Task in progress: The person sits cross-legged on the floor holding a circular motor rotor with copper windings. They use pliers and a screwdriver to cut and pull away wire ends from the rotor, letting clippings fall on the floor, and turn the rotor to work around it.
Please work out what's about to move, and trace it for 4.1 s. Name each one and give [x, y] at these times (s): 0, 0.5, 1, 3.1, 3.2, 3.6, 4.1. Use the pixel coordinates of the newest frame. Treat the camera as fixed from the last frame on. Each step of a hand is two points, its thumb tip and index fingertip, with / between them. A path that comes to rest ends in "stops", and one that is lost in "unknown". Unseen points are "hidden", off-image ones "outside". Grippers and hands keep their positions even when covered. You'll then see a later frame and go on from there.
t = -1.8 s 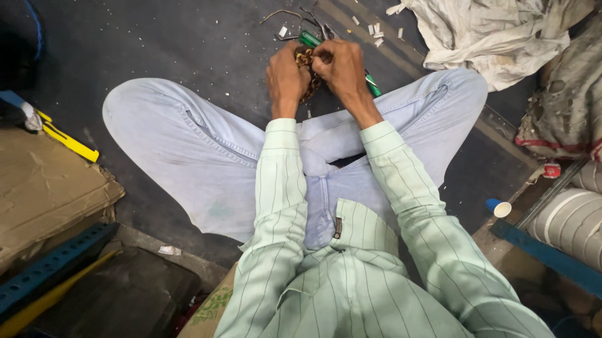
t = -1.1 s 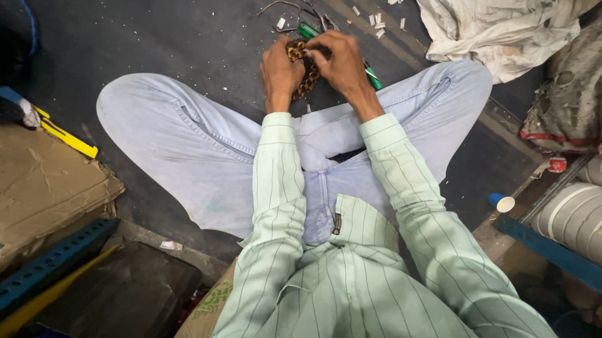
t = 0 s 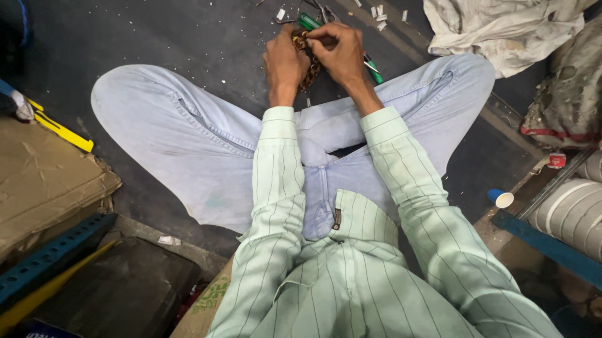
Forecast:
left hand: [301, 48]/[296, 30] [304, 48]/[298, 30] [301, 49]/[295, 28] [304, 52]/[290, 34] stops
right hand: [310, 40]/[310, 33] [315, 42]/[315, 36] [319, 39]/[318, 34] [364, 3]/[376, 2] unknown

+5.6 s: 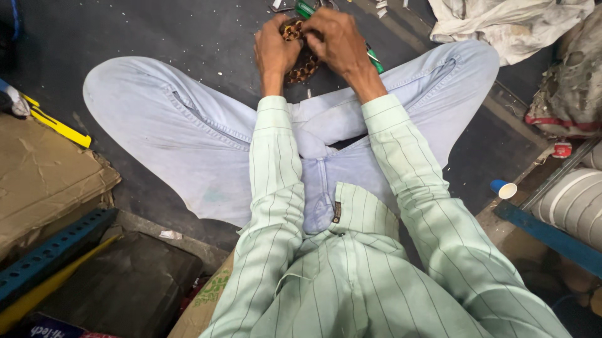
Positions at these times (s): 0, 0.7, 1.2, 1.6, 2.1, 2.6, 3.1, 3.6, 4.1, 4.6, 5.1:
small white insulation piece: hidden hidden hidden hidden hidden hidden [327, 24] [312, 35] [309, 34] [306, 37] [303, 40]
left hand: [298, 38]/[290, 20] [312, 35]/[295, 30] [310, 30]/[296, 21] [307, 38]/[296, 22] [311, 41]/[300, 22] [306, 46]/[298, 20] [304, 36]/[291, 20] [304, 43]/[295, 27] stops
right hand: [309, 36]/[307, 25] [347, 7]/outside outside unknown

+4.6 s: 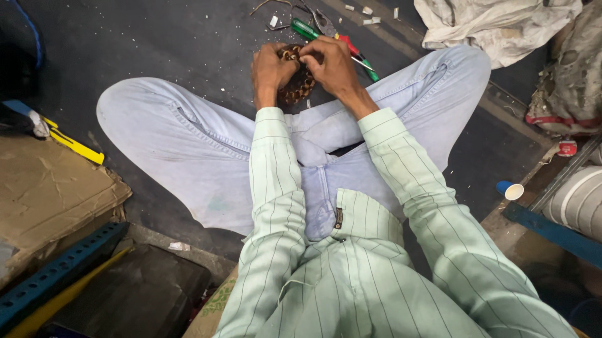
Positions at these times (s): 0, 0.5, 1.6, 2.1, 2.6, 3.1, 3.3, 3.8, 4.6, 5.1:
right hand: [304, 58]/[304, 52] [304, 57]/[307, 53] [304, 50]/[308, 51] [307, 45]/[309, 45] [304, 50]/[305, 44] [308, 45]/[307, 37] [308, 45]/[307, 37] [307, 52]/[303, 44] [304, 56]/[304, 49] [309, 56]/[307, 50]

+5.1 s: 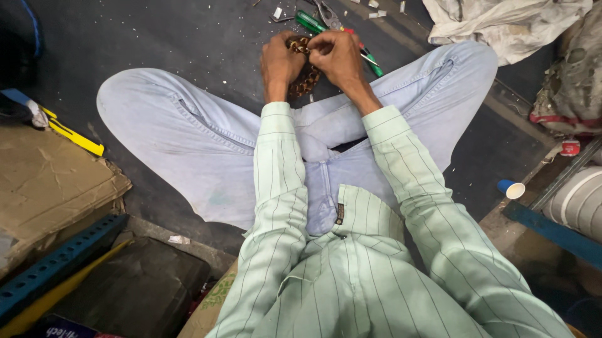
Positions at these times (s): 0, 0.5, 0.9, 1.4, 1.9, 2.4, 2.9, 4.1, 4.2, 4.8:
copper-wound motor rotor: [302, 66] [305, 65] [304, 67] [302, 67] [300, 68] [300, 68] [302, 67] [304, 48] [299, 47] [303, 65]
left hand: [301, 50]/[297, 35] [303, 50]/[303, 36] [309, 55]/[307, 35] [303, 56]/[298, 35] [297, 59]/[298, 38] [305, 53]/[298, 38] [310, 50]/[299, 37] [298, 47]/[292, 25] [296, 46]/[284, 24] [298, 54]/[289, 41]
right hand: [314, 50]/[312, 44] [315, 48]/[322, 38] [319, 50]/[324, 39] [312, 46]/[323, 33] [304, 49]/[310, 33] [310, 51]/[305, 37] [310, 52]/[308, 38] [372, 9]/[374, 5] [373, 2]/[376, 2] [310, 42]/[309, 36]

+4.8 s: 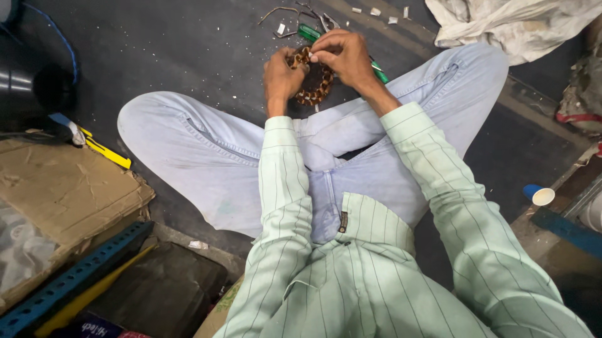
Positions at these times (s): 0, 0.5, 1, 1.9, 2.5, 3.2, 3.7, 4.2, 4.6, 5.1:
copper-wound motor rotor: [310, 76] [308, 77] [312, 78] [314, 74] [315, 72] [313, 76] [315, 76] [318, 73] [316, 72] [313, 62]
small white insulation piece: [357, 10] [357, 10] [357, 10] [357, 10] [357, 10] [357, 10] [357, 10] [357, 10] [345, 19] [331, 30]
left hand: [305, 67]/[295, 55] [304, 67]/[294, 54] [312, 68]/[300, 59] [313, 66]/[300, 52] [317, 68]/[309, 49] [310, 63]/[303, 48] [320, 74]/[310, 59] [315, 71]/[309, 52] [313, 69]/[303, 52] [305, 58]/[298, 40]
right hand: [315, 55]/[314, 49] [316, 57]/[312, 48] [315, 66]/[315, 57] [318, 61]/[321, 54] [320, 58]/[329, 48] [319, 69]/[317, 61] [324, 62]/[338, 48] [319, 67]/[315, 46] [352, 13]/outside [360, 10]/[362, 5]

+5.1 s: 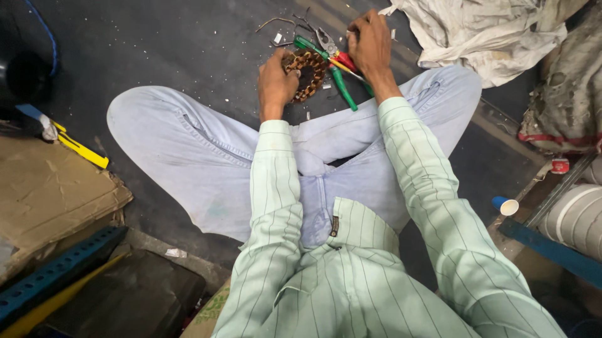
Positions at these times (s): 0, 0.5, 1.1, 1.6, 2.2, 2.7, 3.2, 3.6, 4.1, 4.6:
small white insulation piece: [326, 45] [313, 55] hidden hidden hidden hidden hidden hidden hidden hidden
left hand: [297, 72]/[290, 54] [294, 69]/[290, 52] [304, 69]/[295, 53] [303, 73]/[294, 61] [300, 75]/[296, 58] [300, 74]/[300, 56] [296, 75]/[297, 57] [310, 83]/[306, 61] [304, 70]/[295, 53] [300, 70]/[295, 47]
right hand: [349, 33]/[351, 28] [316, 56]/[314, 48] [315, 63]/[316, 58] [312, 68]/[311, 62] [309, 67]/[314, 57] [309, 70]/[309, 52] [308, 74]/[307, 57] [332, 66]/[331, 46] [377, 35]/[374, 29] [347, 35]/[347, 25]

